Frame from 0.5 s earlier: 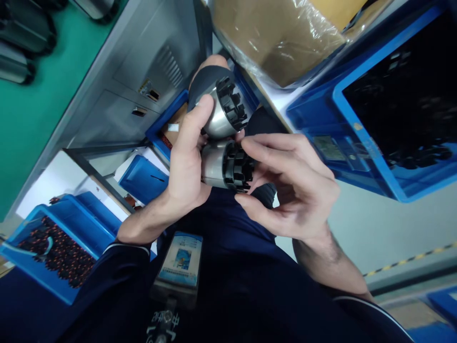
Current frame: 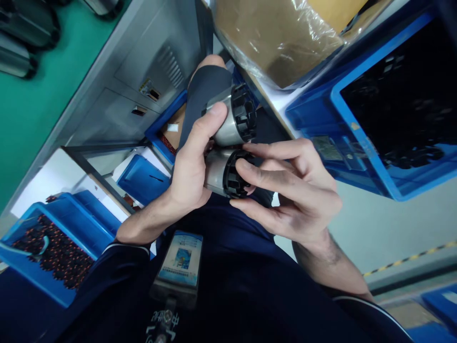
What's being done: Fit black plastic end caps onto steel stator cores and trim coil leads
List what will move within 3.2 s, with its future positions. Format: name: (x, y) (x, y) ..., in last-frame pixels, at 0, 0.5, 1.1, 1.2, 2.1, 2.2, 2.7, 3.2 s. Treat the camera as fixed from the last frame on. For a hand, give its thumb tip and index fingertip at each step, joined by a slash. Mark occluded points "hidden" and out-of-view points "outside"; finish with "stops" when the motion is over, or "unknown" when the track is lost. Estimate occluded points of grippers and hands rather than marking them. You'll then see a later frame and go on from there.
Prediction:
black plastic end cap: (238, 174) (97, 136) outside outside outside outside outside outside
blue-handled wire cutters: (37, 252) (37, 252) (37, 252) (37, 252) (37, 252) (37, 252) (37, 252) (21, 259)
right hand: (228, 200)/(234, 159) (242, 293)/(242, 229) (241, 231)/(227, 211) (236, 227)/(222, 206) (163, 154)/(153, 153) (163, 158)/(153, 159) (162, 163)/(159, 161) (151, 216)/(145, 207)

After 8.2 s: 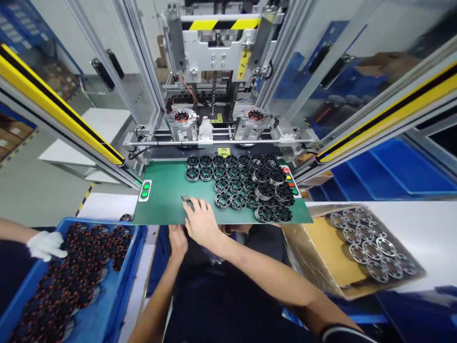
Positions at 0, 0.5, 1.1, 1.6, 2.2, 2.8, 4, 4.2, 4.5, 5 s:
copper-wound stator: (182, 116) (182, 116) (184, 118) (182, 115) (170, 171) (158, 176) stops
copper-wound stator: (256, 115) (256, 115) (255, 117) (256, 126) (246, 232) (170, 177) (175, 175) stops
steel stator core with black end caps: (222, 200) (222, 200) (222, 200) (222, 200) (222, 200) hidden (220, 208) (230, 222) (232, 228) (242, 246)
steel stator core with black end caps: (239, 201) (239, 201) (239, 201) (239, 201) (239, 201) hidden (250, 204) (277, 214) (274, 216) (277, 222)
left hand: (204, 231)/(198, 222) (181, 222)/(199, 208) (190, 130)/(182, 122) (189, 121)/(184, 115) (176, 174)/(167, 178) (166, 186)/(161, 179) (227, 214)/(218, 216) (238, 235)/(224, 233) (241, 244)/(229, 242) (249, 263)/(244, 256)
right hand: (188, 220)/(181, 205) (243, 148)/(243, 130) (244, 129)/(248, 128) (260, 139)/(261, 141) (246, 243)/(255, 254) (169, 191)/(172, 181) (252, 216)/(258, 212) (287, 228)/(294, 222) (284, 225)/(276, 205) (291, 248)/(257, 204)

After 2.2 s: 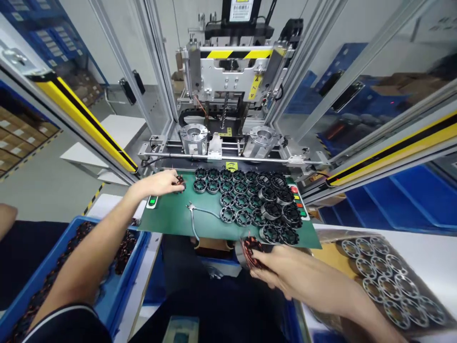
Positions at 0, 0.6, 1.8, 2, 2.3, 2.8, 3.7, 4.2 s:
copper-wound stator: (179, 181) (167, 184) stops
copper-wound stator: (249, 252) (178, 187) (183, 184) stops
steel stator core with black end caps: (228, 214) hidden (225, 223) (234, 241) (236, 247) (244, 267) (255, 268) (237, 246)
steel stator core with black end caps: (244, 217) hidden (255, 223) (281, 240) (278, 242) (280, 248) (266, 237) (267, 169)
left hand: (184, 185)/(175, 188) (173, 194)/(169, 186) (231, 231)/(222, 232) (241, 256)/(228, 251) (244, 265)/(231, 261) (251, 286)/(246, 279) (264, 291)/(253, 281) (241, 252)/(239, 251)
right hand: (248, 264)/(257, 277) (176, 199)/(180, 190) (257, 237)/(263, 233) (292, 258)/(299, 251) (289, 255)/(282, 231) (295, 279)/(262, 227) (259, 227)/(247, 225) (268, 181)/(263, 159)

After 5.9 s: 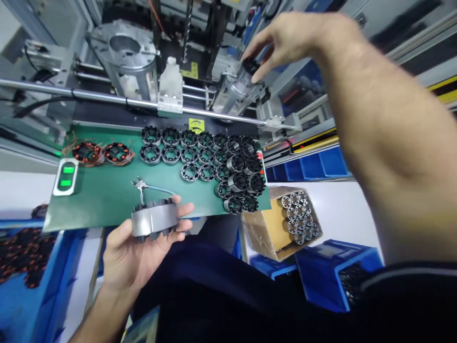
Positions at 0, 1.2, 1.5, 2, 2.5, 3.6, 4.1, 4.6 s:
blue-handled wire cutters: (143, 188) (143, 188) (143, 188) (143, 188) (143, 188) (87, 188) (93, 189) (93, 189)
steel stator core with black end caps: (155, 219) (173, 220) (162, 212) (161, 216) (140, 180) (119, 31) (123, 34) (123, 40)
steel stator core with black end caps: (249, 71) (243, 80) (240, 83) stops
left hand: (137, 212)/(171, 200) (164, 216)/(175, 205) (172, 215)/(158, 189) (188, 216)/(165, 186) (176, 209)/(143, 179) (116, 192)/(120, 189) (170, 192)/(170, 190) (169, 191)/(170, 190)

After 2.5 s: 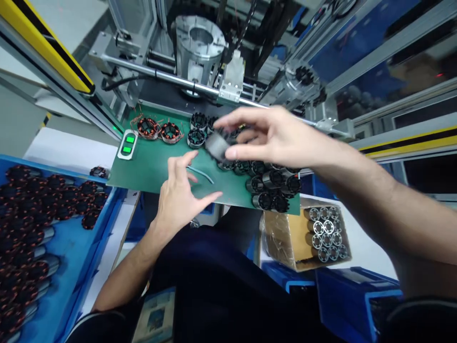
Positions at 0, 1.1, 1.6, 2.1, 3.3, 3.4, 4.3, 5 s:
blue-handled wire cutters: (194, 171) (143, 157) stops
steel stator core with black end caps: (219, 145) (200, 20) (202, 23) (201, 29) stops
steel stator core with black end caps: (304, 76) (304, 76) (304, 76) (304, 76) (299, 57) (301, 58) (312, 69) (312, 69)
left hand: (214, 189)/(195, 154) (164, 164)/(167, 163) (204, 175)/(204, 174) (204, 174)/(204, 174) (202, 172)/(200, 174) (201, 172)/(199, 174) (204, 171)/(196, 170) (269, 219)/(262, 213)
right hand: (222, 154)/(212, 126) (202, 36)/(199, 13) (202, 37)/(198, 10) unknown

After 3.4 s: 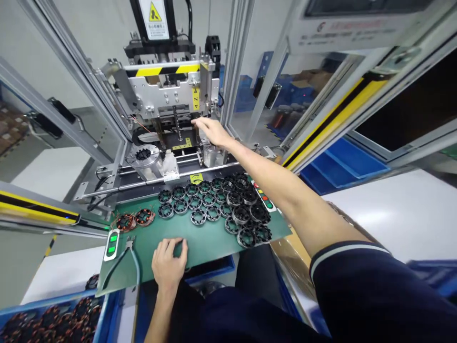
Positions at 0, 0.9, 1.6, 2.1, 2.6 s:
steel stator core with black end caps: (206, 137) (216, 139) (216, 139) (216, 139) hidden
left hand: (180, 237)/(180, 239) (181, 235)/(176, 237) (250, 258)/(245, 253) (324, 223)/(323, 212) (332, 219)/(334, 211)
right hand: (192, 117)/(191, 121) (308, 221)/(311, 208) outside (444, 310)/outside outside

